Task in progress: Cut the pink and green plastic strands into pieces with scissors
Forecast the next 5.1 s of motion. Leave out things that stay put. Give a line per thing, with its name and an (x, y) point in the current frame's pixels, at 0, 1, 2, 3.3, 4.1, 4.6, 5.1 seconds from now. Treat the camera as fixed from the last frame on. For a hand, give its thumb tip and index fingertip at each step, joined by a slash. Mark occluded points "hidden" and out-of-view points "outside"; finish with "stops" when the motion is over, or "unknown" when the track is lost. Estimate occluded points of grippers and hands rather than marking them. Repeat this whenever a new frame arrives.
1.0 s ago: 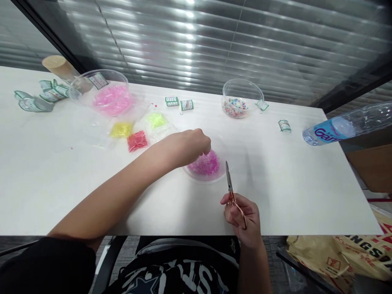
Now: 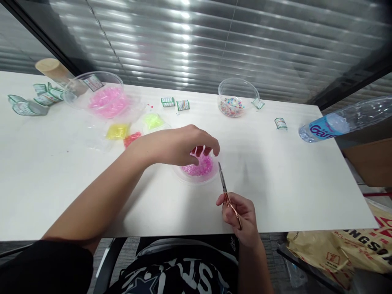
rose-gold scissors: (226, 195) (218, 195) (221, 192) (222, 192) (222, 192) (223, 191) (218, 192)
left hand: (198, 159)/(213, 159) (208, 166)/(230, 159) (198, 141)/(201, 148) (182, 148)/(186, 152) (173, 153)/(181, 154) (176, 152)/(187, 152) (181, 151)/(192, 152)
right hand: (225, 207)/(217, 208) (216, 206)/(211, 208) (218, 203)/(212, 204) (220, 203)/(213, 203) (220, 204)/(213, 204) (219, 203)/(212, 203) (216, 203)/(211, 204)

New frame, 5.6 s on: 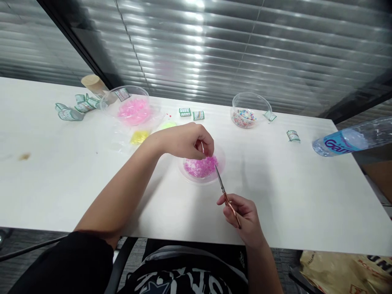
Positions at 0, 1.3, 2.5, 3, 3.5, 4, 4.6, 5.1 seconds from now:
rose-gold scissors: (225, 195) (224, 193) (222, 194) (223, 194) (222, 194) (221, 194) (221, 193) (221, 181)
left hand: (203, 157)/(210, 158) (211, 162)/(231, 155) (208, 169)/(221, 162) (212, 171)/(216, 170) (212, 172)/(214, 171) (211, 171)/(212, 170) (209, 172)/(211, 171) (203, 159)/(208, 161)
right hand: (222, 206)/(218, 208) (227, 206)/(216, 207) (221, 204)/(216, 208) (223, 204)/(217, 208) (221, 204)/(218, 209) (221, 203)/(219, 210) (221, 202)/(219, 208) (220, 187)/(223, 199)

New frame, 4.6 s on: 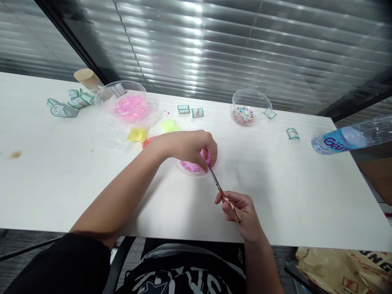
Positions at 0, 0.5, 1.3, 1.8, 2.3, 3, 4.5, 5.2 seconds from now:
rose-gold scissors: (221, 192) (221, 180) (215, 167) (214, 173) (215, 177) (214, 179) (239, 156) (246, 150)
left hand: (209, 171)/(211, 170) (203, 158)/(208, 159) (205, 136)/(199, 150) (204, 147)/(201, 154) (202, 153)/(200, 163) (203, 155)/(200, 164) unknown
right hand: (221, 202)/(218, 207) (220, 187)/(223, 198) (214, 176)/(212, 177) (207, 183)/(216, 187) (208, 190)/(219, 191) (211, 190)/(215, 193) (222, 169)/(223, 160) (233, 158)/(230, 152)

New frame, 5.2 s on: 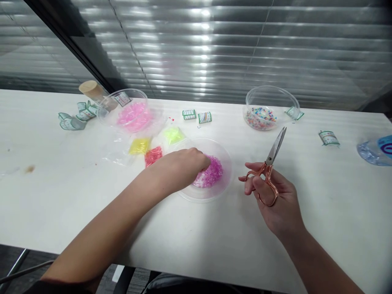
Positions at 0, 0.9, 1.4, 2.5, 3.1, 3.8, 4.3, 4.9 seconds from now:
rose-gold scissors: (268, 167) (266, 167) (260, 169) (250, 178) (252, 177) (254, 176) stops
left hand: (189, 171)/(192, 179) (203, 180)/(211, 179) (210, 173)/(216, 172) (208, 170)/(207, 177) (210, 177)/(219, 177) (214, 177)/(213, 180) (210, 162)/(213, 163) (211, 159)/(209, 156)
right hand: (251, 177)/(246, 168) (254, 176)/(250, 168) (248, 179)/(245, 173) (234, 188)/(241, 193) (234, 187)/(241, 193) (237, 186)/(244, 192) (238, 183)/(245, 189) (239, 183)/(245, 189)

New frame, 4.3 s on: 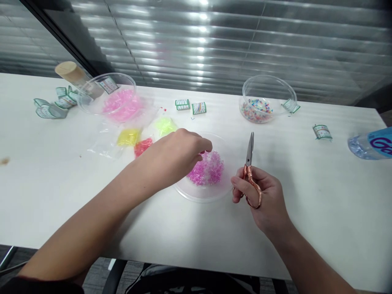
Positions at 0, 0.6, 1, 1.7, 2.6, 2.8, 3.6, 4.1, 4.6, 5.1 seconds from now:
rose-gold scissors: (249, 168) (249, 168) (249, 168) (249, 168) (248, 168) (248, 168) (248, 167) (250, 157) (244, 157) (245, 158)
left hand: (202, 155)/(205, 157) (203, 152)/(202, 149) (203, 152)/(204, 152) (188, 172)/(193, 182) (204, 156)/(209, 159) (205, 155)/(211, 158) (206, 161)/(209, 160) (210, 161)/(216, 165) (135, 127)/(143, 124) (133, 116)/(134, 100)
right hand: (231, 177)/(237, 183) (231, 177)/(237, 182) (230, 177)/(237, 183) (230, 176)/(237, 182) (231, 176)/(237, 182) (231, 177)/(237, 182) (231, 175)/(236, 181) (240, 164)/(246, 152) (242, 159)/(238, 160) (243, 159)/(244, 167)

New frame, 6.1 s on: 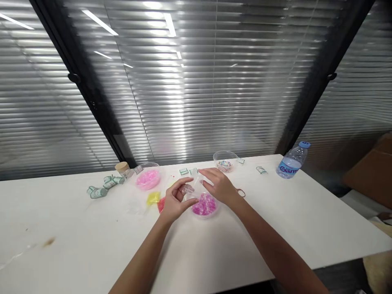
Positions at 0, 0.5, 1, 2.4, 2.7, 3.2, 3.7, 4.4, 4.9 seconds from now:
clear plastic bowl of magenta cut pieces: (205, 203) (205, 203) (205, 203) (219, 174) (217, 170) (213, 175) (210, 178) stops
small clear plastic bag: (192, 185) (195, 185) (199, 184) (195, 192) (200, 196) stops
left hand: (198, 201)/(191, 180) (195, 191)/(196, 187) (196, 190)/(197, 186) (200, 195)/(191, 179) (205, 199)/(196, 182) (205, 198)/(195, 181) (207, 198)/(195, 181) stops
right hand: (203, 181)/(197, 171) (196, 193)/(202, 199) (200, 192)/(209, 201) (230, 169)/(230, 174) (230, 168)/(233, 171) (222, 175)/(228, 173) (217, 180)/(224, 176) (215, 183)/(223, 176) (214, 185)/(222, 177)

